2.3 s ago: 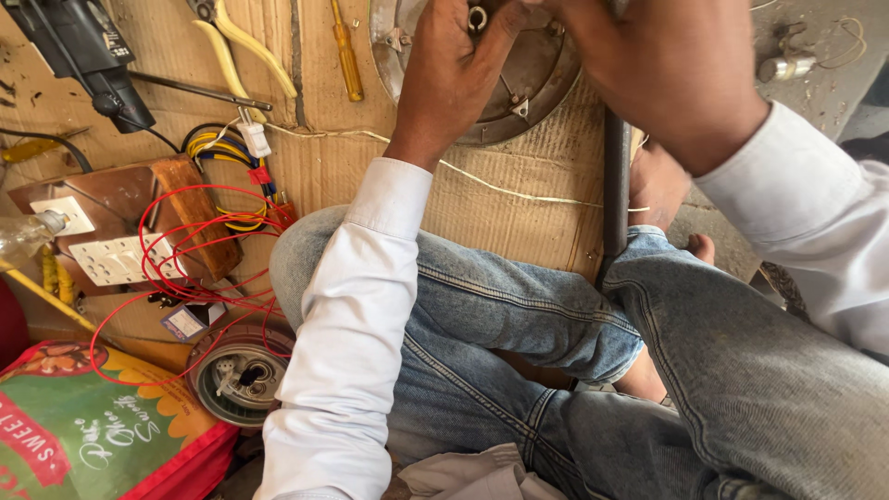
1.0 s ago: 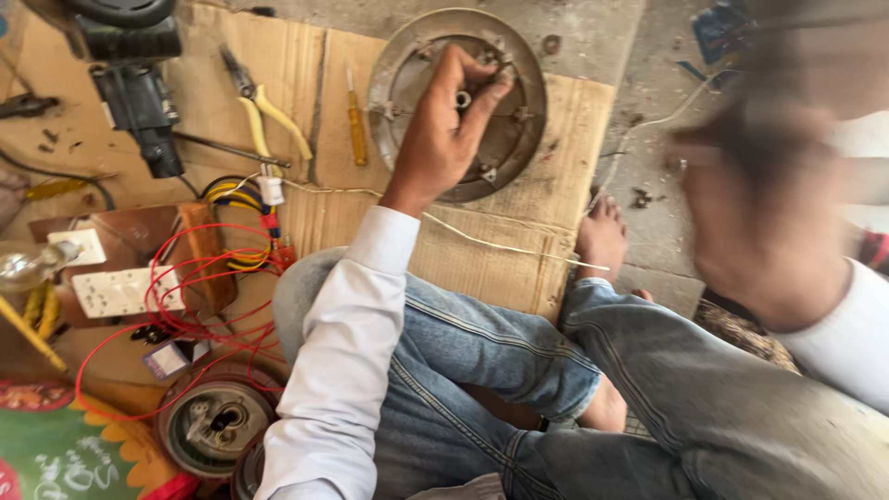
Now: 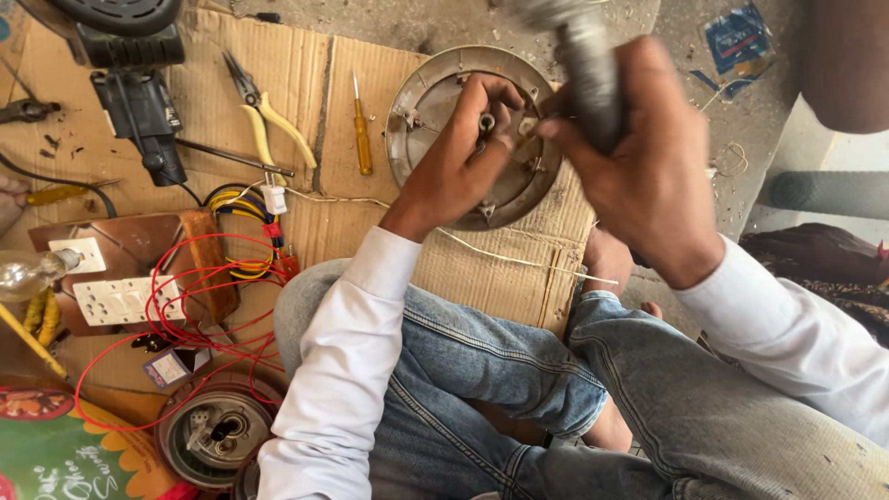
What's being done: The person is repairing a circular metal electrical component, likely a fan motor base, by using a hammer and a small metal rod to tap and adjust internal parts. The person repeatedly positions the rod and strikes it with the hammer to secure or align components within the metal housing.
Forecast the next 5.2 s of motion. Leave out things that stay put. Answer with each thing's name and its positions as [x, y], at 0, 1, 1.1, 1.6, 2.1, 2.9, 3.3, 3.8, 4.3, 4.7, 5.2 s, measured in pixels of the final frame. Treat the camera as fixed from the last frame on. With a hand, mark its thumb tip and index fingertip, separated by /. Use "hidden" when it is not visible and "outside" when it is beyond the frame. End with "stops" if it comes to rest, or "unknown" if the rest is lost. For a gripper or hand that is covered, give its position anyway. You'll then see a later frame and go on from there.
red-headed hammer with dark metal handle: [597, 97] [587, 108] [582, 111] [583, 109] [583, 113] [650, 167] [724, 126] [759, 122] [603, 96] [644, 94] [612, 104]
round metal fan motor housing with shaft: [474, 137] [485, 128] [484, 135] [483, 135] [479, 135] [479, 125] [464, 123] [469, 123] [495, 137] [490, 137] [483, 124]
thin metal rod tool with worn yellow grip: [529, 108] [527, 108] [524, 113] hidden hidden [538, 89] [527, 94] [527, 84] [547, 118] [556, 118] [536, 117]
left hand: [509, 143]/[517, 108] [518, 115]/[524, 102] [520, 115]/[526, 101] [523, 116]/[525, 93] [529, 120]/[527, 92] [530, 103]/[513, 93] [532, 104]/[516, 95] [518, 96]/[505, 85] [549, 135]/[534, 125] [516, 134]/[531, 110] [496, 123]/[506, 108]
right hand: [546, 121]/[599, 86] [542, 114]/[573, 79] [541, 111]/[568, 74] [543, 113]/[555, 101] [546, 109]/[556, 109] [635, 190]/[661, 114] [647, 190]/[681, 80] [682, 135]/[730, 75] [551, 126]/[603, 63] [576, 110]/[647, 55] [563, 112]/[616, 65]

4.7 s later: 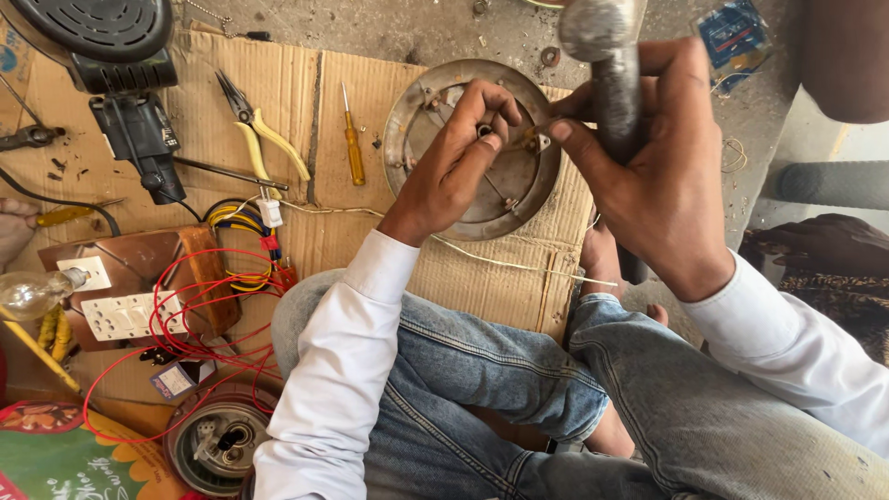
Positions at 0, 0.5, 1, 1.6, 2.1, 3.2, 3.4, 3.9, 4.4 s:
red-headed hammer with dark metal handle: [618, 104] [588, 114] [572, 107] [563, 111] [566, 115] [557, 127] [560, 135] [598, 151] [641, 160]
round metal fan motor housing with shaft: [472, 149] [467, 134] [459, 132] [457, 139] [459, 141] [457, 146] [458, 153] [459, 149] [446, 145]
thin metal rod tool with worn yellow grip: [532, 131] [514, 129] [502, 125] [493, 128] [494, 128] [498, 126] hidden hidden hidden
left hand: [499, 145]/[512, 120] [480, 133]/[489, 118] [475, 145]/[476, 115] [481, 149]/[472, 125] [481, 149]/[471, 123] [515, 142]/[507, 105] [511, 135]/[507, 110] [510, 131]/[502, 104] [504, 127]/[495, 101]
right hand: [552, 122]/[618, 66] [541, 123]/[589, 75] [530, 125]/[571, 85] [525, 128]/[559, 82] [528, 127]/[559, 79] [525, 133]/[548, 94] [525, 133]/[542, 117] [565, 127]/[584, 128] [616, 180]/[656, 137]

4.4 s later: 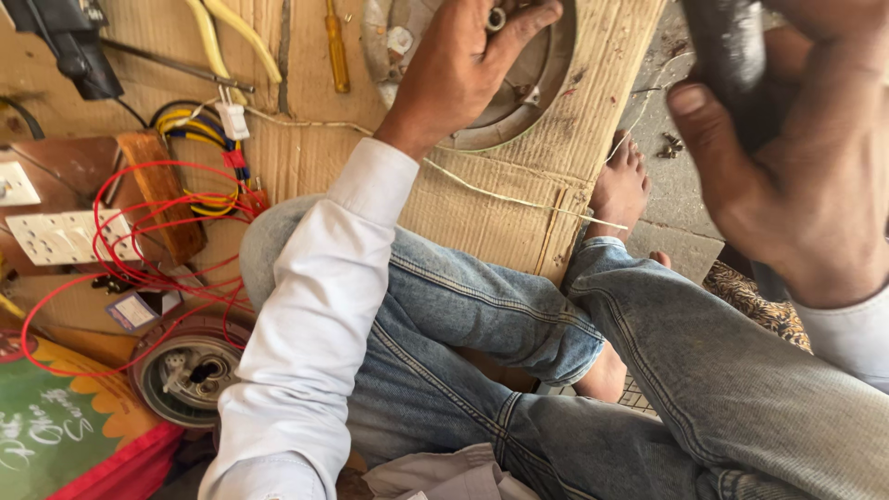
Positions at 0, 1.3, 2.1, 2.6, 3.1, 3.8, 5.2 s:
red-headed hammer with dark metal handle: [733, 69] [688, 9] [677, 20] [685, 31] [686, 28] [651, 31] [665, 68]
round metal fan motor housing with shaft: [469, 47] [485, 46] [475, 56] [476, 59] [475, 58] [470, 60] [462, 16]
thin metal rod tool with worn yellow grip: hidden [573, 7] hidden hidden hidden hidden [603, 59]
left hand: [544, 27]/outside [557, 44]/[539, 29] [557, 33]/[559, 11] [554, 41]/[546, 31] [551, 41]/[540, 35] [558, 46]/[551, 9] outside
right hand: [692, 96]/[762, 37] [592, 56]/outside [629, 53]/outside [636, 60]/[651, 32] [631, 63]/[637, 56] [612, 52]/[649, 7] [618, 56]/[657, 21]

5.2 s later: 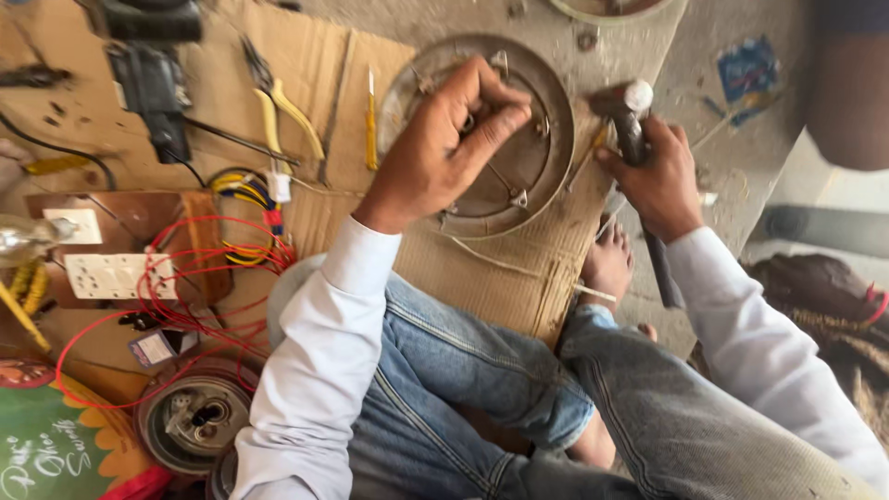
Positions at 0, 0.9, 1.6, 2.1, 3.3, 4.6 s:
red-headed hammer with dark metal handle: [640, 167] [655, 156] [619, 166] [633, 161] [623, 151] [612, 156]
round metal fan motor housing with shaft: [475, 136] [458, 147] [466, 148] [462, 139] stops
thin metal rod tool with worn yellow grip: [589, 156] [623, 130] [598, 137] [529, 101] [523, 136] [519, 137]
left hand: [523, 118]/[512, 112] [525, 132]/[517, 122] [531, 174]/[521, 150] [526, 142]/[510, 145] [475, 158]/[484, 127] [502, 162]/[501, 126]
right hand: [602, 154]/[633, 129] [621, 148]/[640, 130] [568, 156]/[598, 127] [554, 164]/[589, 132] [561, 137]/[576, 119] [554, 139]/[569, 113]

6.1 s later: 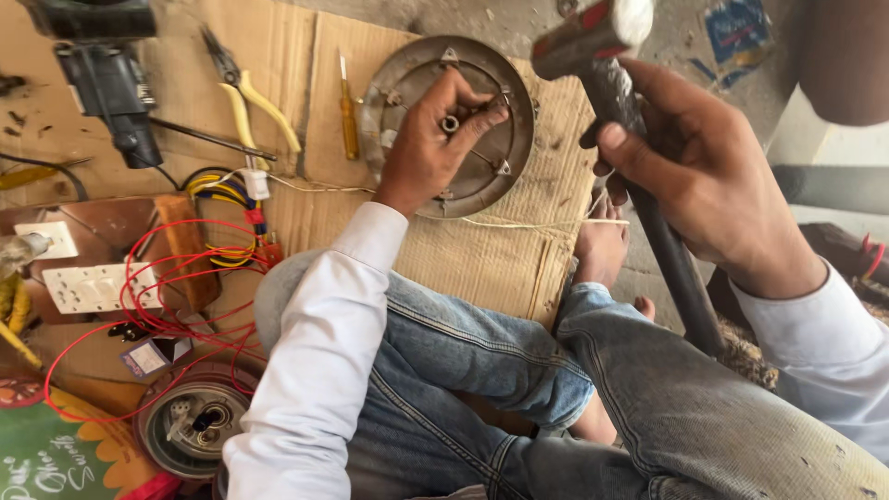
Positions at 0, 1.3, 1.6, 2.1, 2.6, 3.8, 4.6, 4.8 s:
red-headed hammer with dark metal handle: [632, 153] [671, 108] [538, 90] [639, 80] [597, 91] [555, 96] stops
round metal fan motor housing with shaft: [447, 126] [435, 103] [450, 117] [448, 108] [474, 114] [473, 116] [474, 124] [472, 124]
thin metal rod tool with worn yellow grip: [497, 103] [495, 85] [502, 105] [560, 95] [532, 111] [529, 100] [520, 99] [521, 92]
left hand: [503, 117]/[480, 111] [503, 100]/[479, 91] [507, 117]/[489, 98] [471, 104]/[484, 78] [490, 125]/[494, 108] [532, 113]/[524, 92] [531, 115]/[528, 92] [535, 107]/[528, 100]
right hand: [607, 143]/[606, 74] [595, 135]/[651, 56] [498, 124]/[537, 43] [576, 88]/[641, 40] [553, 102]/[598, 56] [544, 103]/[569, 56] [537, 110]/[564, 62] [536, 106]/[561, 71]

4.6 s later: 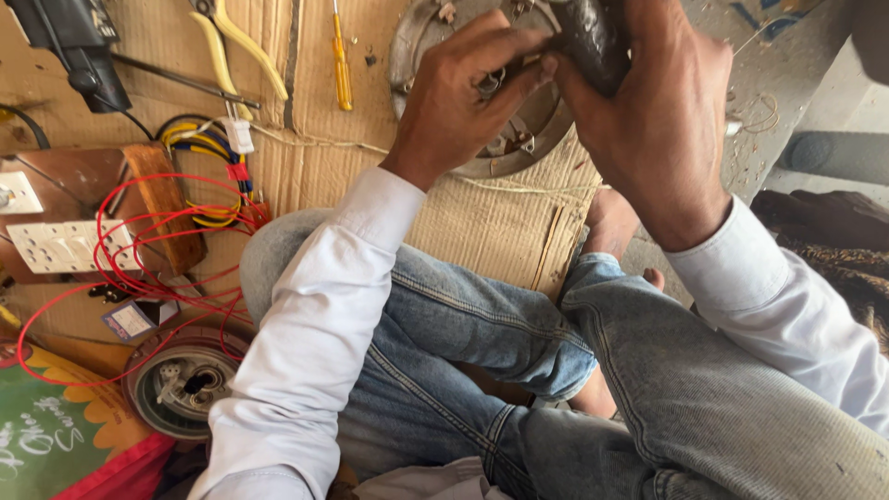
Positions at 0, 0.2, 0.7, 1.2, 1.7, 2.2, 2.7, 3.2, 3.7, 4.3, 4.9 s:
red-headed hammer with dark metal handle: [597, 49] [580, 60] hidden hidden hidden [616, 121] [608, 86] stops
round metal fan motor housing with shaft: [482, 81] [480, 80] [484, 84] [473, 56] [433, 13] [435, 40] [458, 15] [428, 32] [445, 53] [455, 54] [452, 64]
thin metal rod tool with worn yellow grip: [535, 53] [536, 44] [555, 42] [549, 28] [567, 49] [545, 101] [574, 79] [607, 52] outside [514, 34] [502, 39]
left hand: [551, 71]/[549, 42] [556, 61]/[548, 52] [556, 69]/[542, 54] [552, 53]/[534, 45] [500, 7]/outside outside outside [463, 1]/outside [472, 69]/[467, 15] [479, 74]/[467, 37] [478, 73]/[464, 34]
right hand: [560, 63]/[599, 1] [559, 59]/[593, 14] [668, 102]/[712, 11] [685, 114]/[718, 57] [710, 73]/[725, 47] [586, 106]/[611, 36] [543, 126]/[569, 91] [633, 87]/[650, 87] outside [539, 31]/[544, 21] [531, 34]/[539, 23]

